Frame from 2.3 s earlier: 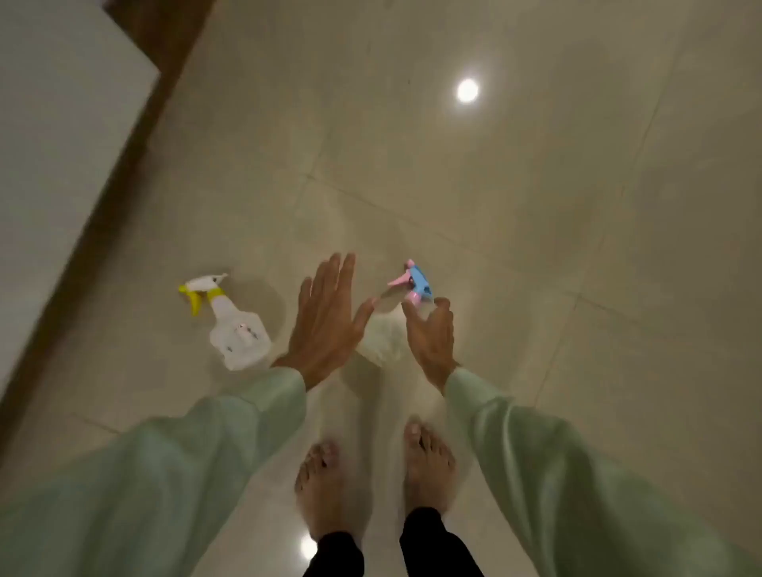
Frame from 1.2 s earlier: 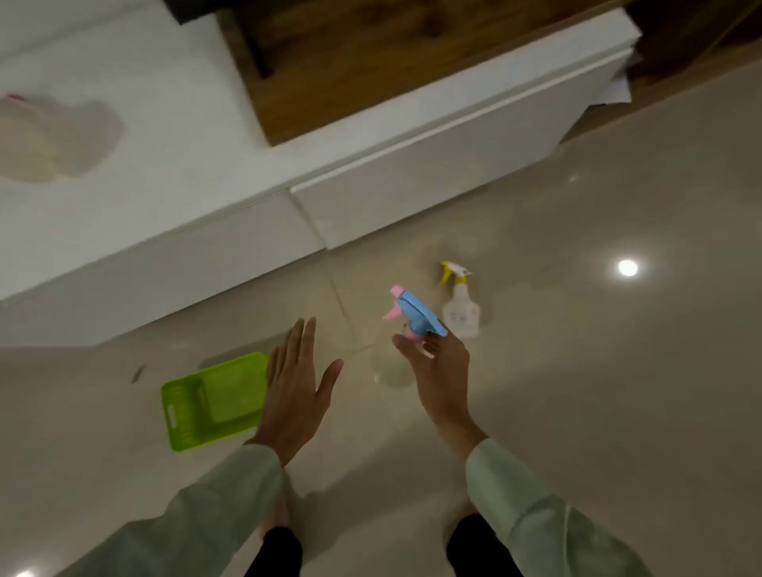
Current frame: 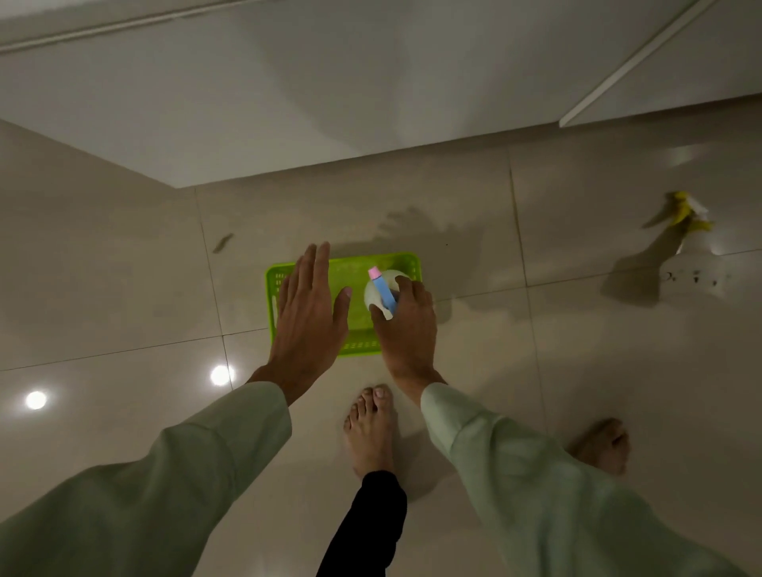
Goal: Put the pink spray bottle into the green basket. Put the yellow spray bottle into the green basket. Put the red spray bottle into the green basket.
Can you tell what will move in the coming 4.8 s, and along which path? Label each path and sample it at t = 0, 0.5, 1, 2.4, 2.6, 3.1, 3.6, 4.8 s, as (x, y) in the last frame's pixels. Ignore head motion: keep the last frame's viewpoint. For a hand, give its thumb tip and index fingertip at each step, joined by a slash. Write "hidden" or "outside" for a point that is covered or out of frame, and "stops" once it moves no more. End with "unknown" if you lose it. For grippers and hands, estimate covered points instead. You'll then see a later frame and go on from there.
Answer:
spray bottle with yellow trigger: (693, 258) (693, 258) (693, 258) (319, 274) (268, 288) (288, 284) (304, 300) (288, 297)
left hand: (345, 287)/(322, 245) (496, 278)/(472, 213) (714, 255)/(701, 207) (185, 300)/(135, 235) (114, 309)/(73, 250) (208, 292)/(182, 250) (235, 309)/(212, 274) unknown
right hand: (374, 307)/(390, 290) (553, 282)/(586, 253) (703, 268)/(758, 256) (267, 282)/(328, 235) (195, 293)/(274, 249) (262, 297)/(285, 282) (284, 308)/(308, 285) unknown

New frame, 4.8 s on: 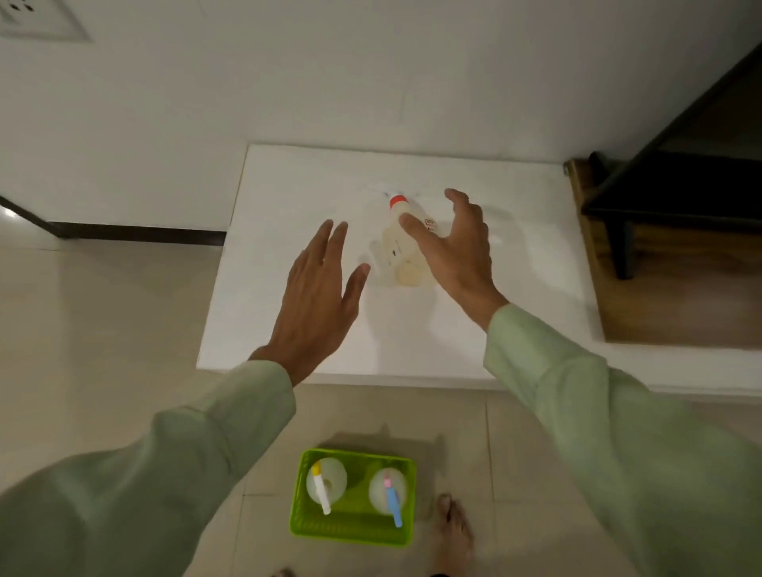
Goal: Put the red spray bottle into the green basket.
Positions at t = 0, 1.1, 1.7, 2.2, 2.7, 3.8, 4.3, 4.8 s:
spray bottle with red collar: (406, 244) (370, 512) (345, 517) (345, 523) (345, 523) (342, 515) (345, 524) (345, 524)
left hand: (364, 264)/(341, 223) (300, 513)/(296, 460) (318, 514)/(310, 476) (327, 491)/(306, 458) (317, 485)/(312, 463) (321, 488)/(316, 467) (323, 482)/(317, 483) (322, 483)/(316, 482)
right hand: (404, 218)/(445, 191) (357, 516)/(376, 492) (337, 519)/(346, 508) (354, 549)/(386, 522) (388, 494)/(392, 500) (344, 519)/(353, 518) (358, 500)/(387, 491) (385, 484)/(394, 491)

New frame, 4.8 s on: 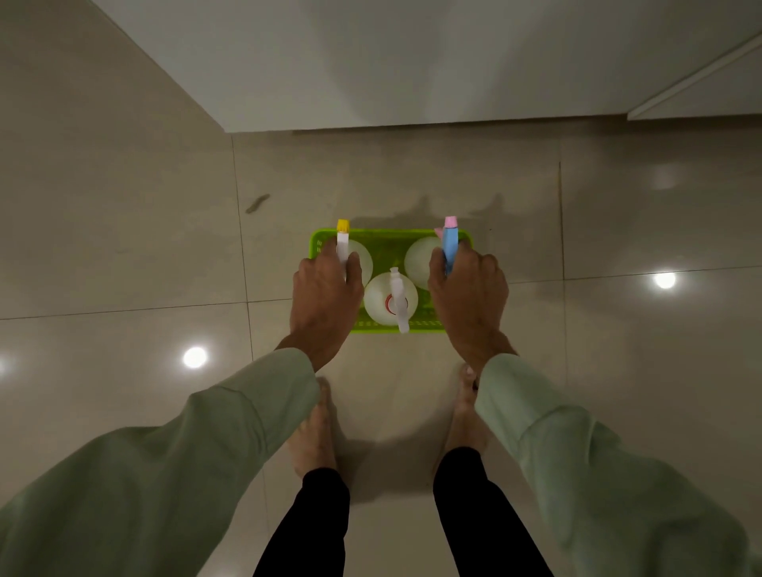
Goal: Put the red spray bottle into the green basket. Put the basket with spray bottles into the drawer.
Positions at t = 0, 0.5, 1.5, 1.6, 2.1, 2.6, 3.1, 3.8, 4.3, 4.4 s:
spray bottle with pink and blue trigger: (436, 256) (438, 261) (438, 261) (438, 261) (438, 258) (609, 87) hidden outside stops
spray bottle with yellow trigger: (351, 255) (346, 263) (346, 263) (346, 263) (343, 263) (316, 110) hidden outside stops
spray bottle with red collar: (392, 300) (389, 298) (392, 302) (392, 302) (391, 299) (468, 223) hidden hidden hidden hidden
green plastic basket: (391, 278) (391, 278) (391, 278) (391, 278) (391, 281) (467, 178) hidden outside stops
left hand: (350, 251)/(340, 256) (350, 260)/(329, 244) (311, 263)/(296, 243) (306, 273)/(284, 246) (310, 294)/(310, 267) (234, 203)/(243, 125) unknown
right hand: (442, 251)/(454, 261) (389, 304)/(400, 301) (487, 279)/(502, 271) (472, 288)/(499, 271) (470, 302)/(466, 283) (667, 211)/(658, 160) outside unknown

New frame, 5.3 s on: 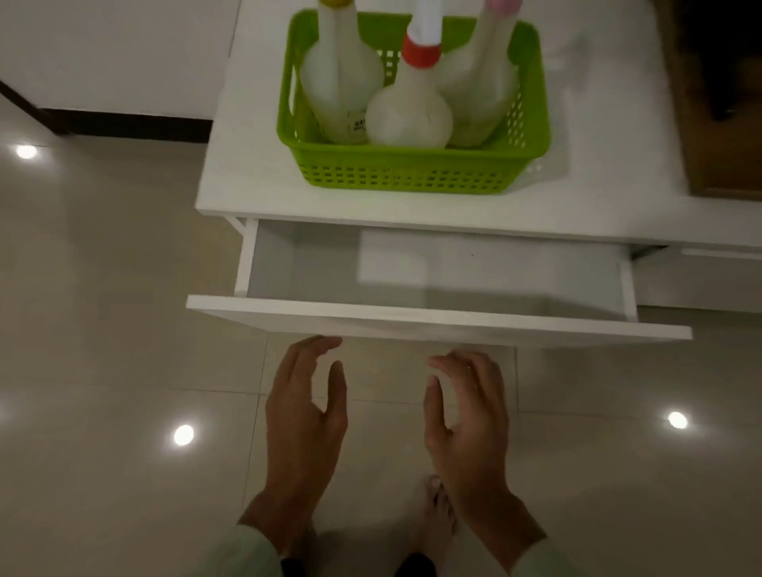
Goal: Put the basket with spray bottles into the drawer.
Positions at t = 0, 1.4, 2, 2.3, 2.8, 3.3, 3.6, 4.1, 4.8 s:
spray bottle with pink and blue trigger: (485, 65) (485, 65) (491, 68) (502, 135) (485, 285) (460, 289) (455, 299) (451, 308) (454, 299)
spray bottle with yellow trigger: (341, 69) (341, 69) (341, 73) (321, 146) (345, 283) (358, 289) (365, 299) (367, 308) (377, 297)
spray bottle with red collar: (412, 93) (412, 93) (417, 110) (414, 198) (414, 342) (410, 331) (412, 336) (411, 346) (419, 338)
green plastic basket: (412, 109) (412, 109) (414, 114) (409, 188) (415, 320) (411, 315) (413, 322) (412, 329) (421, 321)
left hand: (339, 369)/(337, 342) (306, 168)/(276, 124) (290, 148)/(297, 106) (269, 230)/(270, 172) (304, 347)/(306, 302) (326, 335)/(321, 304) (335, 341)/(330, 313) (341, 348)/(331, 319) (377, 289)/(359, 282)
right hand: (436, 383)/(431, 363) (525, 185)/(552, 145) (544, 144)/(518, 117) (559, 235)/(537, 184) (535, 363)/(521, 323) (503, 340)/(495, 316) (491, 336)/(488, 321) (482, 339)/(486, 329) (464, 296)/(474, 304)

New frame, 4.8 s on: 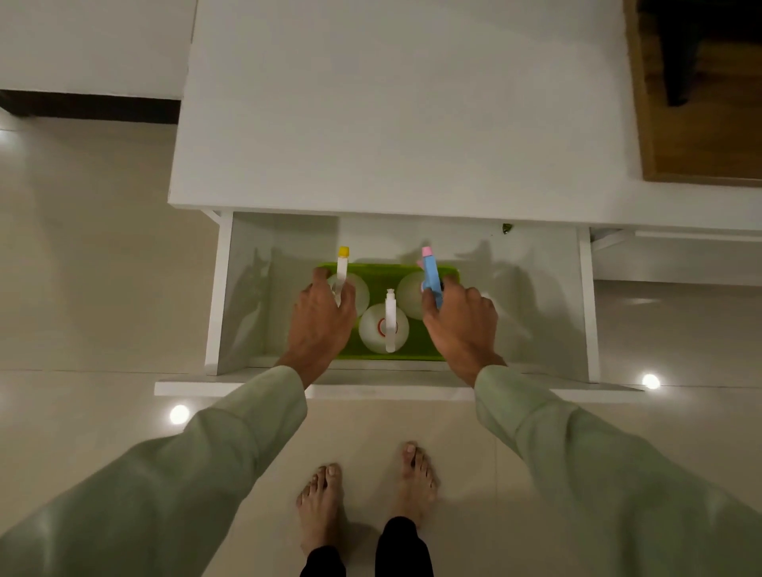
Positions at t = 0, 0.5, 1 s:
left hand: (348, 278)/(331, 271) (361, 322)/(339, 287) (365, 387)/(361, 371)
right hand: (431, 282)/(442, 289) (427, 311)/(449, 304) (426, 388)/(435, 375)

